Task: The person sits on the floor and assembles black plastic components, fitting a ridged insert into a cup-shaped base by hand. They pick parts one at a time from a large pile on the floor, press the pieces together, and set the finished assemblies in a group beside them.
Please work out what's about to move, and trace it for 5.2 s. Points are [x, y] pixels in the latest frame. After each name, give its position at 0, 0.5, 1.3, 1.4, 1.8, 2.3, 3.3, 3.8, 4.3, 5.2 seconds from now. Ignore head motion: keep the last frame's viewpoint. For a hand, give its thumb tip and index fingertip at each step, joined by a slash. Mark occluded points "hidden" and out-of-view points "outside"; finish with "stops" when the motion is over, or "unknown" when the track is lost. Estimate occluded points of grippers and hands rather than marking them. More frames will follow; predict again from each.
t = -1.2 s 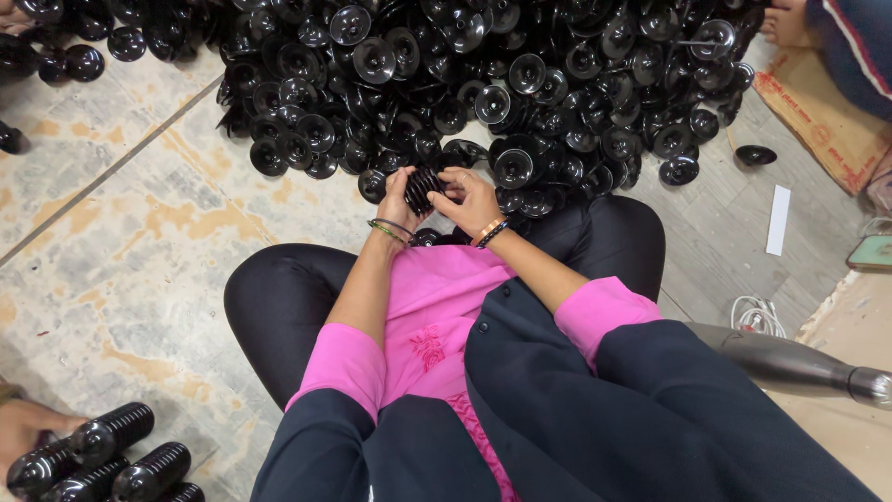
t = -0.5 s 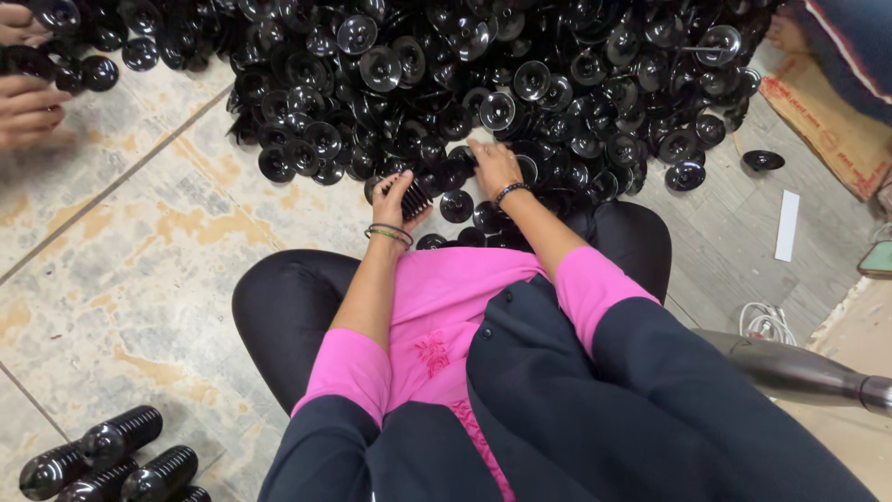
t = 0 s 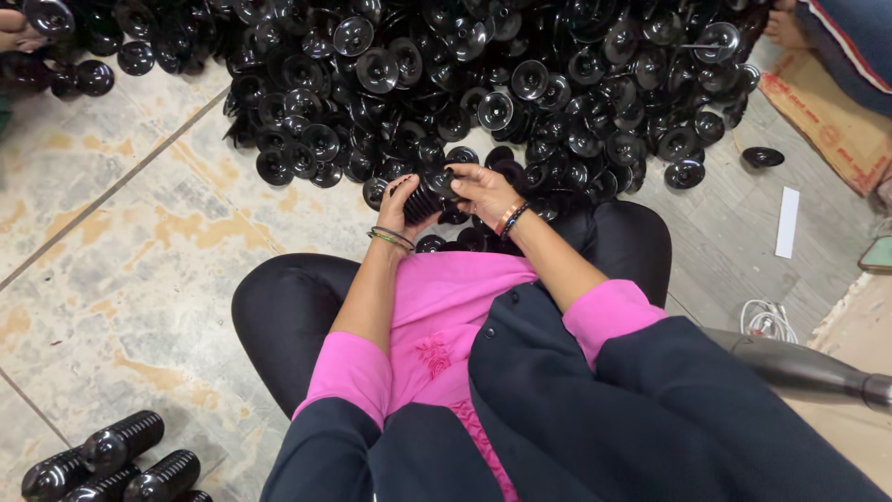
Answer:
ridged stack of black plastic cups: [421, 201] [422, 198] [417, 195] [411, 193] [406, 192] [411, 196] [451, 191] [208, 204] [194, 369] [182, 380]
glossy black plastic cup: [495, 110] [495, 110] [495, 110] [495, 110] [507, 114] [442, 178] hidden hidden hidden hidden
left hand: [413, 178]/[415, 176] [423, 182]/[417, 175] [430, 189]/[414, 177] [423, 185]/[408, 174] [421, 184]/[404, 177] [420, 182]/[404, 177] [447, 214]/[434, 172] [269, 201]/[209, 179] [230, 347]/[165, 386] [372, 165]/[345, 173]
right hand: [452, 184]/[446, 168] [459, 197]/[445, 174] [451, 173]/[445, 180] [453, 145]/[451, 143] [497, 142]/[497, 110] [456, 180]/[462, 174] [463, 158]/[457, 149] [507, 153]/[513, 145] [490, 173]/[504, 166] [441, 232]/[418, 220]

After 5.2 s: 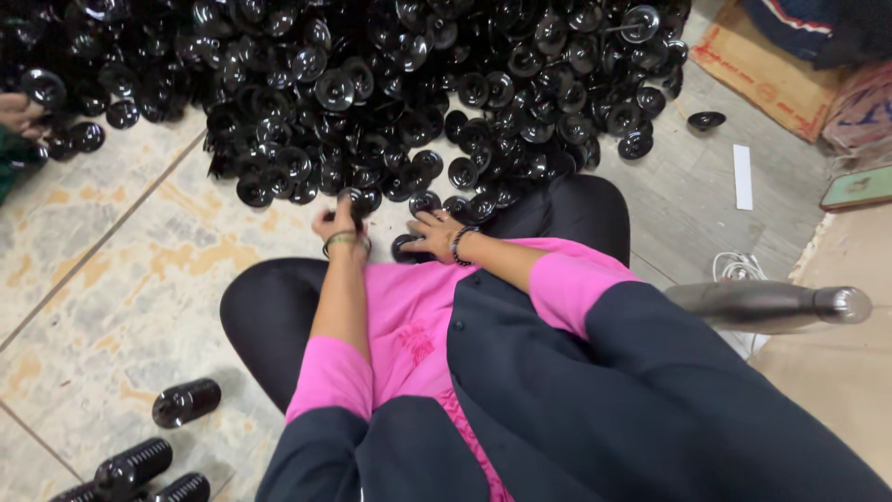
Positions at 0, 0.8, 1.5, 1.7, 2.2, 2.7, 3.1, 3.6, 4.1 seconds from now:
short stack of black plastic cups: [348, 212] [368, 247] [398, 230] [400, 230] [400, 229] [394, 214] [392, 222] [403, 204] [390, 208]
small bunch of nested black cups: hidden hidden hidden hidden [489, 107] [452, 147] [411, 188] [422, 189] [431, 222]
left hand: [347, 182]/[324, 194] [394, 247]/[367, 232] [418, 232]/[392, 216] [421, 233]/[399, 215] [418, 233]/[398, 219] [384, 189]/[388, 183] [372, 202]/[378, 178] [419, 218]/[396, 178] [407, 214]/[390, 187]
right hand: [421, 236]/[397, 228] [658, 105]/[680, 115] [491, 118]/[508, 112] [481, 118]/[502, 110] [467, 107]/[484, 100] [466, 131]/[459, 130] [431, 177]/[417, 179] [440, 185]/[429, 183] [425, 203]/[416, 209]

